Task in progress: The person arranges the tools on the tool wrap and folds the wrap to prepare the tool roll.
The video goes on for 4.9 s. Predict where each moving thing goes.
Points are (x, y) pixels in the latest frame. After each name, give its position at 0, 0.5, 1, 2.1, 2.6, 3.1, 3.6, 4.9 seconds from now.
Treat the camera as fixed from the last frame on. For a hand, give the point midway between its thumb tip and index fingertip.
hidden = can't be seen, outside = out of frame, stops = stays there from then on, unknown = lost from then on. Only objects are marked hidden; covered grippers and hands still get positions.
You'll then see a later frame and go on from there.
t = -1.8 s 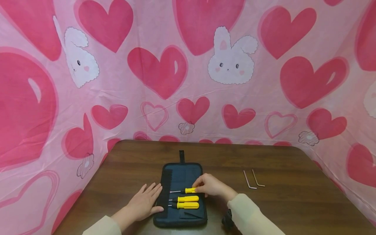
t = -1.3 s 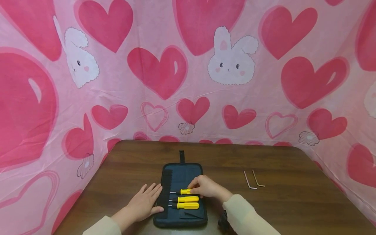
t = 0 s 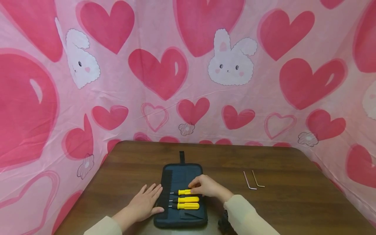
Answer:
right hand: (189, 192) (194, 186) (204, 180) (231, 171) (243, 174) (249, 183) (251, 189) (249, 183)

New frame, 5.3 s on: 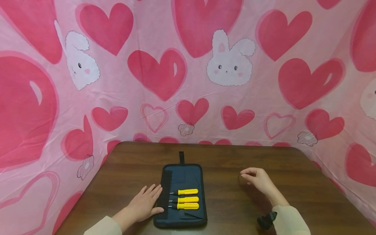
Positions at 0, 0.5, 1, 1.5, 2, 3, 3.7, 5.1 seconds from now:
silver hex key: (240, 175) (233, 173) (219, 174) (206, 175) (191, 179) (182, 184) stops
right hand: (242, 177) (234, 174) (220, 176) (206, 176) (190, 180) (183, 186) (187, 186) (188, 187)

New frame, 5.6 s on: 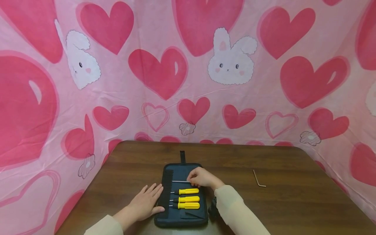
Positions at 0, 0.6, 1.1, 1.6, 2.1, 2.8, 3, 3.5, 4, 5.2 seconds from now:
right hand: (188, 184) (187, 183) (187, 184) (184, 183) (181, 183) (182, 181) (182, 181) (183, 178) (183, 178) (197, 171)

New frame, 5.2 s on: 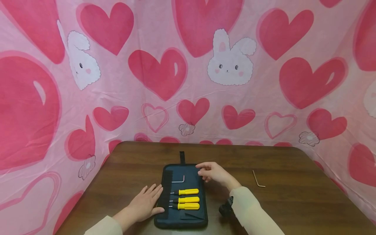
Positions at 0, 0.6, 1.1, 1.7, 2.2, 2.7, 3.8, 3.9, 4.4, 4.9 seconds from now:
brass-colored hex key: (256, 180) (256, 180) (256, 180) (256, 180) (256, 180) (256, 178) (254, 175) (254, 173) (245, 167) (234, 165)
right hand: (197, 171) (219, 166) (236, 165) (251, 169) (257, 179) (260, 187) (261, 181) (260, 179) (252, 172) (241, 169)

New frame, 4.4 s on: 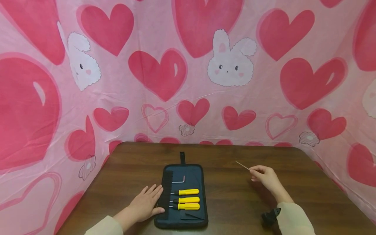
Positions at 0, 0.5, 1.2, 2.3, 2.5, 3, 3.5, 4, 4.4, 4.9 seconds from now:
brass-colored hex key: (245, 167) (234, 166) (216, 169) (189, 179) (186, 182) (182, 186) (181, 186) (180, 187) stops
right hand: (252, 172) (241, 170) (222, 172) (195, 181) (191, 184) (187, 187) (185, 187) (184, 188) (184, 190) (182, 190)

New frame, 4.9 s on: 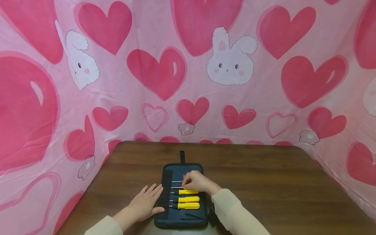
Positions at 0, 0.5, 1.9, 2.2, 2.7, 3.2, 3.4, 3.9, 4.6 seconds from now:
dark blue fabric tool wrap: (182, 195) (182, 195) (182, 195) (182, 195) (182, 195) (182, 195) (182, 196) (182, 192) (182, 184)
right hand: (182, 190) (181, 191) (187, 182) (191, 185) (199, 201) (203, 222) (204, 225) (203, 213) (202, 183)

